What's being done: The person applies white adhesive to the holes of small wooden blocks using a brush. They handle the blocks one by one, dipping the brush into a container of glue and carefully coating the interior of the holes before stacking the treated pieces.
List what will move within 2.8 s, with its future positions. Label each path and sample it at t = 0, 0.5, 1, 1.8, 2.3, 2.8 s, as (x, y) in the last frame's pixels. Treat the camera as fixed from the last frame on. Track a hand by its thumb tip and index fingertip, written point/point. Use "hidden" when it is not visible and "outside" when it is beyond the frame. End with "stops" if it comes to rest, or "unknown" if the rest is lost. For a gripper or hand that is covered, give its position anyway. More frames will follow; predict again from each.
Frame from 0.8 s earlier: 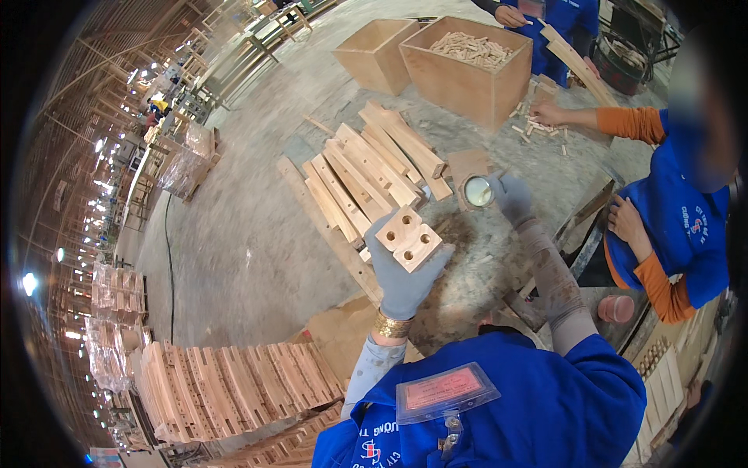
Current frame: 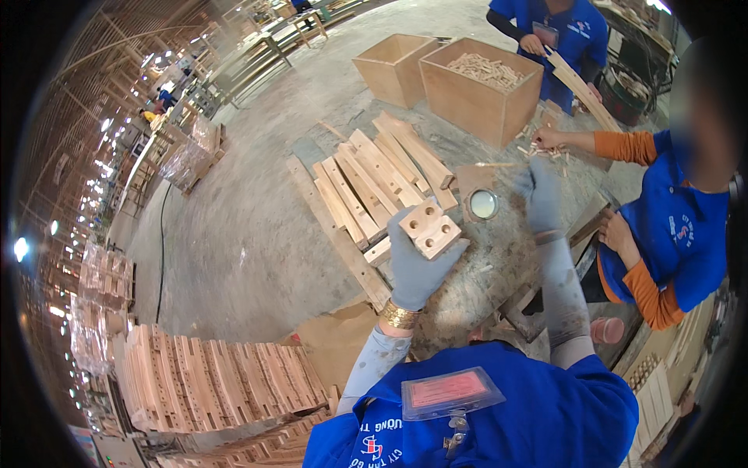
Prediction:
pair of wooden pieces with drilled end holes: (429, 228) (441, 224) (445, 221) (440, 223) (442, 218) (432, 222)
thin wooden glue brush stick: (519, 165) (446, 145) (432, 154) (441, 180) (466, 186) (555, 198)
left hand: (460, 245)/(415, 211) (474, 241)/(426, 207) (470, 240)/(428, 204) (469, 236)/(426, 201) (470, 235)/(426, 201) (463, 238)/(420, 207)
right hand: (537, 164)/(526, 169) (416, 164)/(439, 169) (405, 178)/(438, 182) (424, 207)/(438, 202) (454, 200)/(439, 184) (553, 189)/(536, 189)

